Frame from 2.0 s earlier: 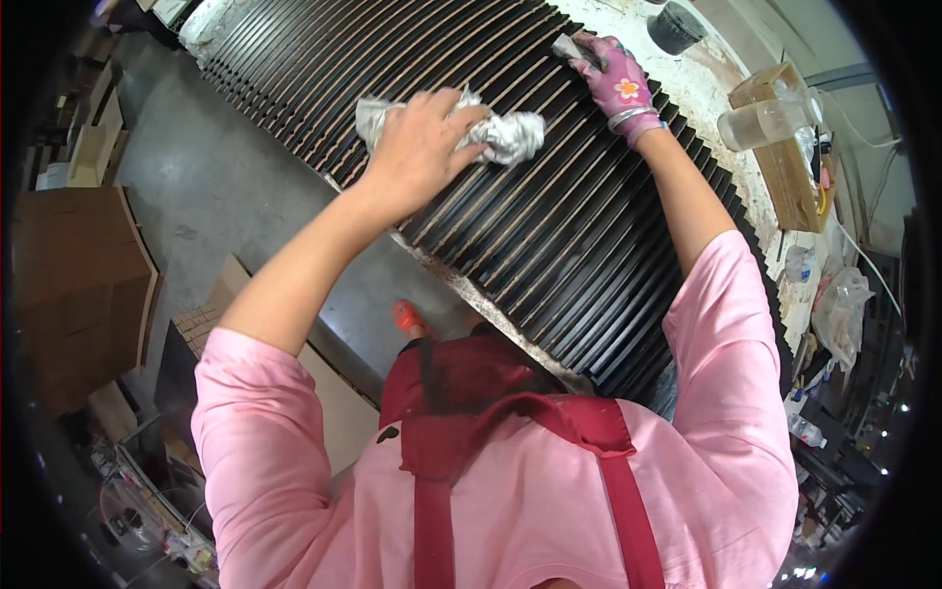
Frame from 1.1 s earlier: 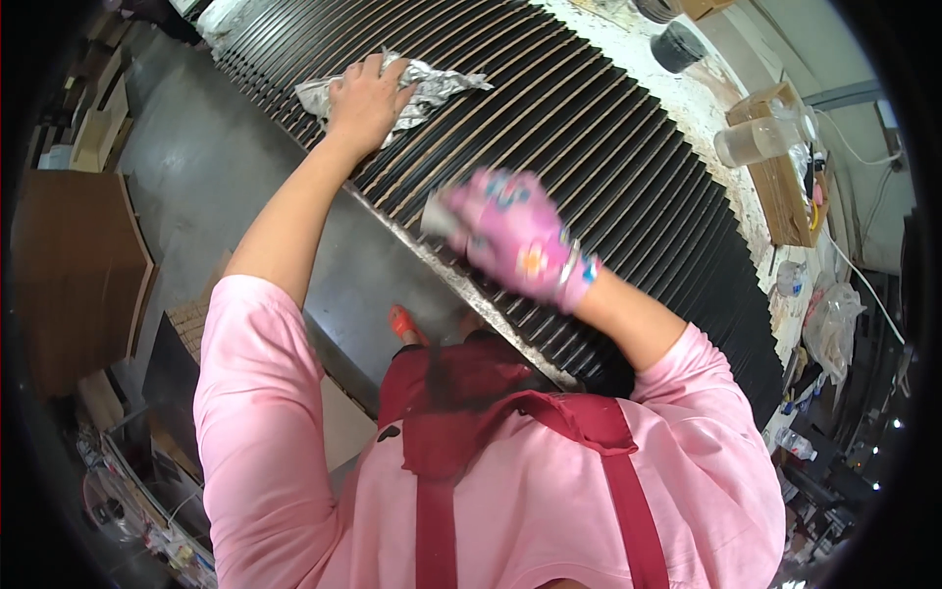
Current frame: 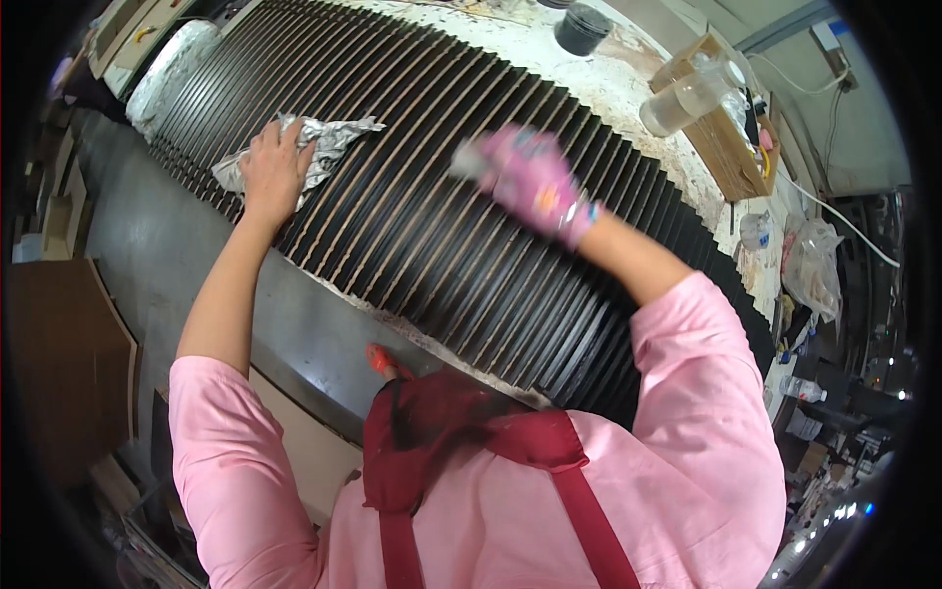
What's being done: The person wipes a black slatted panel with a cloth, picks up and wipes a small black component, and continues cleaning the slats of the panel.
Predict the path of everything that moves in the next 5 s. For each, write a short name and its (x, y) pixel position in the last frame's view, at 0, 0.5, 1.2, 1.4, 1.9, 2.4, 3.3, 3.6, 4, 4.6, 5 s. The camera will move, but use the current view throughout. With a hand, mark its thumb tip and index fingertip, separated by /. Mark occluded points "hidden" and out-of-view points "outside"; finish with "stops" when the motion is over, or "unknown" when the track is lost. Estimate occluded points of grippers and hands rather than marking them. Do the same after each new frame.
crumpled white cloth: (302, 152) (292, 158) (344, 133) (337, 137) (356, 126) (360, 120) (397, 131) (391, 132) (392, 134) (386, 134) (391, 124)
small black-stained sponge: (468, 162) (457, 256) (536, 146) (500, 191) (464, 204) (488, 211) (578, 114) (574, 126) (583, 129) (493, 299) (477, 372)
left hand: (309, 146)/(297, 121) (296, 155)/(285, 131) (355, 137)/(347, 107) (353, 139)/(344, 109) (371, 129)/(362, 99) (374, 125)/(366, 95) (421, 139)/(416, 107) (415, 141)/(410, 110) (412, 140)/(409, 108) (419, 135)/(412, 104) (419, 129)/(412, 97)
right hand: (487, 173)/(487, 164) (478, 221)/(470, 195) (546, 161)/(546, 139) (522, 204)/(516, 175) (476, 248)/(472, 214) (491, 245)/(490, 216) (576, 130)/(580, 106) (577, 152)/(574, 131) (583, 156)/(583, 130) (520, 291)/(510, 274) (507, 366)/(490, 343)

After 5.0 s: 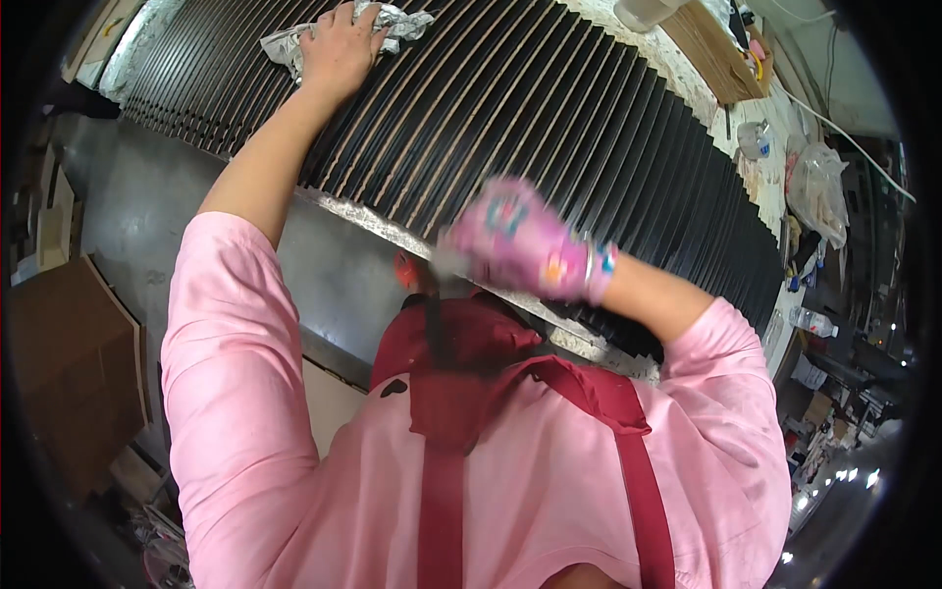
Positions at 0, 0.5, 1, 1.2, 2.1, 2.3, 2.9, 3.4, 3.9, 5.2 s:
crumpled white cloth: (350, 31) (418, 24) (413, 27) (413, 25) (409, 25) (404, 27) (420, 15) (417, 13) (439, 21) (412, 64)
small black-stained sponge: (449, 259) (495, 228) (537, 97) (561, 15) (620, 48) (599, 103) (639, 60) (568, 101) (638, 234) outside
left hand: (379, 32)/(370, 5) (435, 29)/(430, 0) (435, 31)/(428, 4) (439, 29)/outside (435, 31)/(425, 2) (429, 31)/(418, 3) (440, 22)/outside (441, 22)/outside (448, 18)/outside outside
right hand: (484, 252)/(460, 224) (513, 202)/(500, 186) (548, 85)/(537, 67) (572, 27)/(565, 12) (629, 59)/(625, 40) (614, 96)/(609, 76) (642, 73)/(642, 54) (581, 123)/(578, 95) (632, 262)/(649, 233) outside

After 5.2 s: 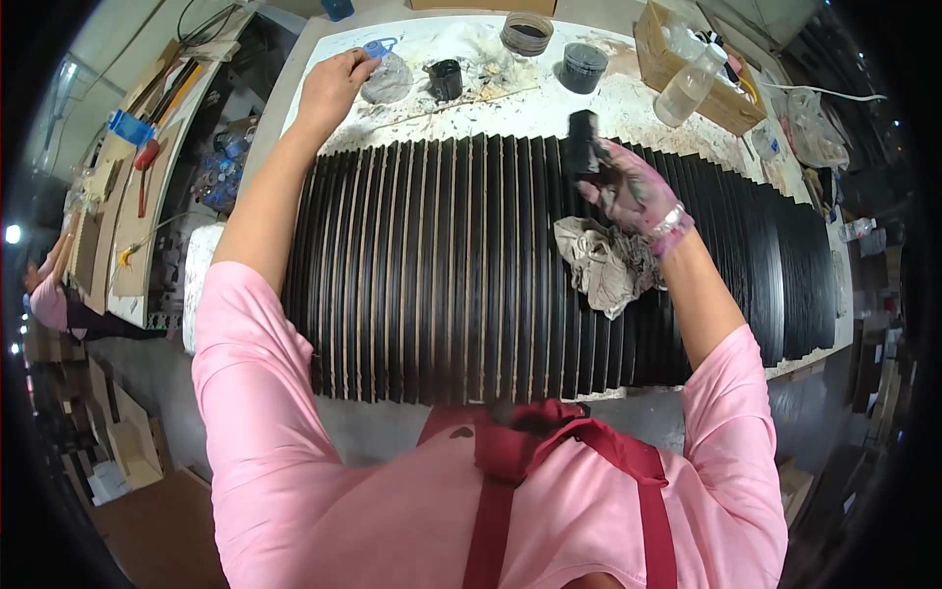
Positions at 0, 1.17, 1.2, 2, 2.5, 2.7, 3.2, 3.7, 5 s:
small black-stained sponge: (583, 141) (468, 56) (467, 55) (463, 52) (448, 52) (449, 43) (468, 67) (468, 72) (462, 64)
left hand: (379, 65)/(370, 65) (413, 46)/(411, 46) (411, 45)/(409, 46) (417, 51)/(414, 50) (423, 44)/(418, 45) (427, 52)/(423, 50) (397, 75)/(399, 81) (400, 84)/(402, 88) (418, 84)/(418, 87)
right hand: (602, 146)/(587, 139) (464, 64)/(478, 55) (460, 64)/(475, 56) (469, 49)/(463, 54) (445, 49)/(451, 50) (448, 42)/(453, 42) (484, 59)/(478, 65) (484, 62)/(479, 73) (477, 59)/(471, 64)

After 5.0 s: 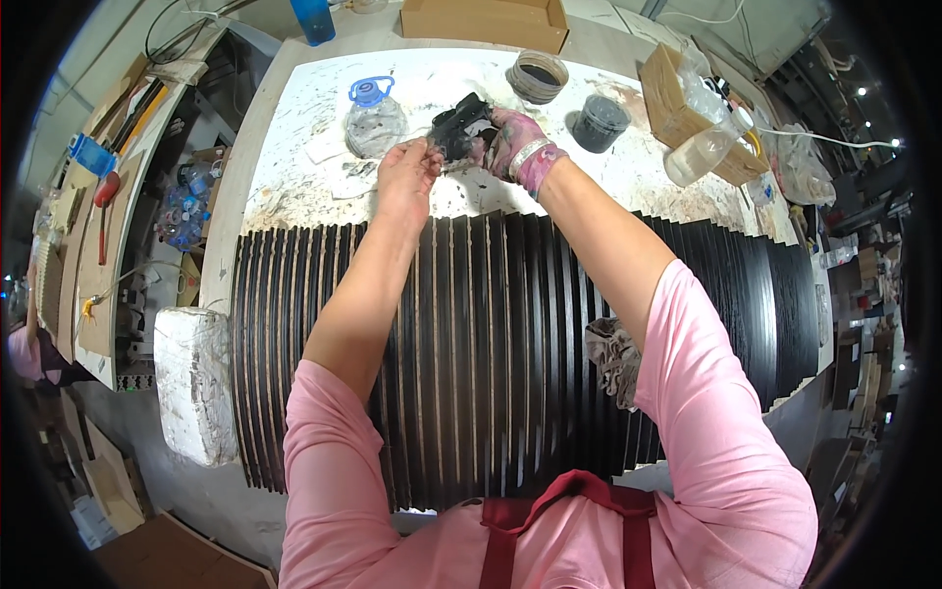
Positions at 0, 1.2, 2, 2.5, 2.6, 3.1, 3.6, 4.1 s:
crumpled white cloth: (614, 359) (614, 359) (614, 359) (614, 359) (614, 359) (576, 329) (548, 349) (552, 342)
small black-stained sponge: (471, 113) (461, 101) (462, 117) (700, 200) (728, 235) (743, 256) (670, 206) (707, 289)
thin black spatula stick: (447, 130) (452, 112) (436, 117) stops
left hand: (422, 138)/(421, 142) (444, 108)/(436, 108) (427, 100)/(420, 99) (539, 197)/(540, 155) (620, 319)/(640, 267) (603, 343)/(596, 311) (582, 371)/(582, 333) (585, 365)/(585, 331)
right hand: (489, 109)/(481, 114) (469, 98)/(468, 99) (474, 126)/(477, 113) (720, 215)/(699, 204) (740, 255)/(729, 237) (744, 269)/(743, 247) (680, 214)/(672, 193) (716, 297)/(709, 278)

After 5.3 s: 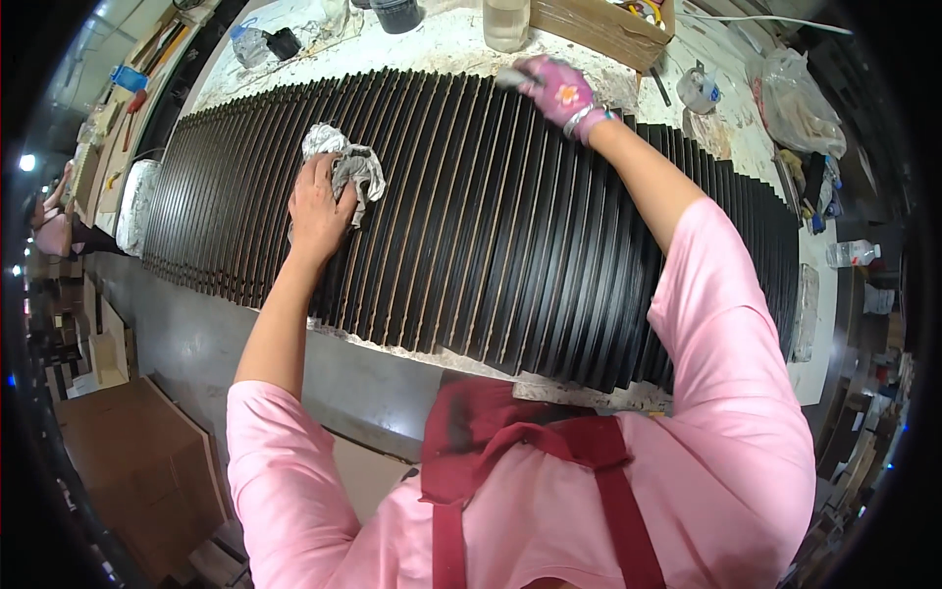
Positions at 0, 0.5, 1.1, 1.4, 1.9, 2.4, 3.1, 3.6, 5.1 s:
crumpled white cloth: (341, 171) (332, 183) (329, 183) (329, 180) (324, 187) (358, 175) (385, 153) (382, 155) (386, 180)
small black-stained sponge: (512, 78) (479, 129) (521, 186) (523, 109) (529, 220) (530, 294) (488, 263) (492, 397) (549, 200)
left hand: (348, 183)/(333, 155) (345, 187)/(326, 163) (341, 190)/(322, 166) (343, 187)/(324, 161) (337, 192)/(320, 168) (383, 175)/(361, 150) (401, 160)/(375, 139) (393, 161)/(371, 137) (417, 182)/(396, 152)
right hand: (514, 93)/(512, 79) (494, 138)/(485, 129) (533, 161)/(517, 144) (534, 114)/(526, 100) (543, 219)/(530, 209) (542, 257)/(529, 257) (513, 282)/(492, 262) (523, 381)/(493, 365) (564, 185)/(556, 170)

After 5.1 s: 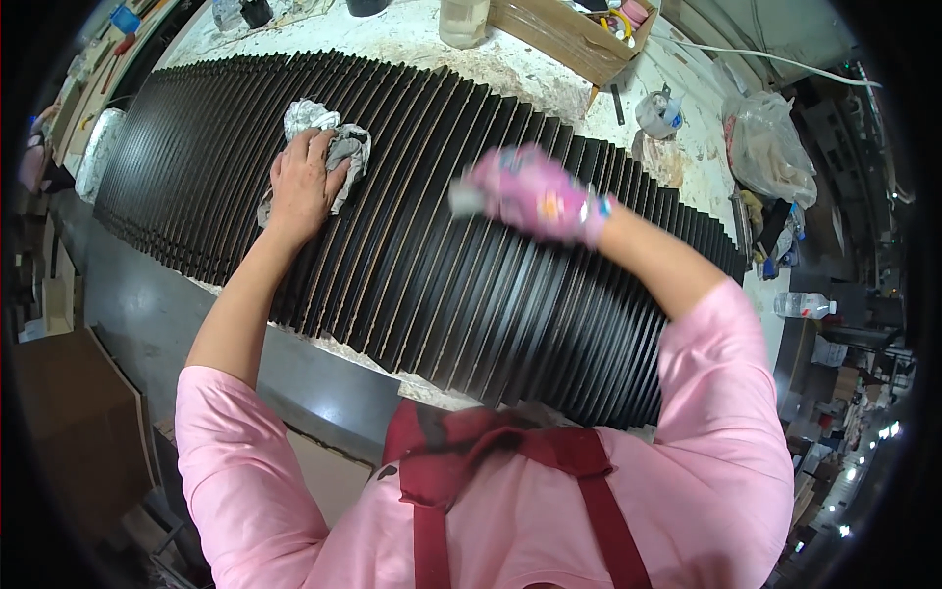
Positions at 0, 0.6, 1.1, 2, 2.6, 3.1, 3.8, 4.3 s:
crumpled white cloth: (322, 155) (335, 155) (329, 147) (351, 165) (344, 143) (345, 154) (352, 150) (346, 165)
small black-stained sponge: (467, 199) (408, 401) (468, 182) (446, 393) (563, 120) (555, 146) (576, 112) (503, 279)
left hand: (342, 161)/(328, 129) (352, 150)/(336, 118) (354, 149)/(340, 117) (373, 163)/(356, 126) (374, 157)/(357, 121) (372, 166)/(354, 130) (385, 159)/(365, 124) (367, 161)/(348, 126)
right hand: (486, 186)/(481, 169) (433, 370)/(419, 361) (489, 209)/(480, 182) (469, 368)/(456, 360) (565, 130)/(561, 114) (565, 156)/(560, 136) (579, 122)/(578, 103) (514, 319)/(500, 302)

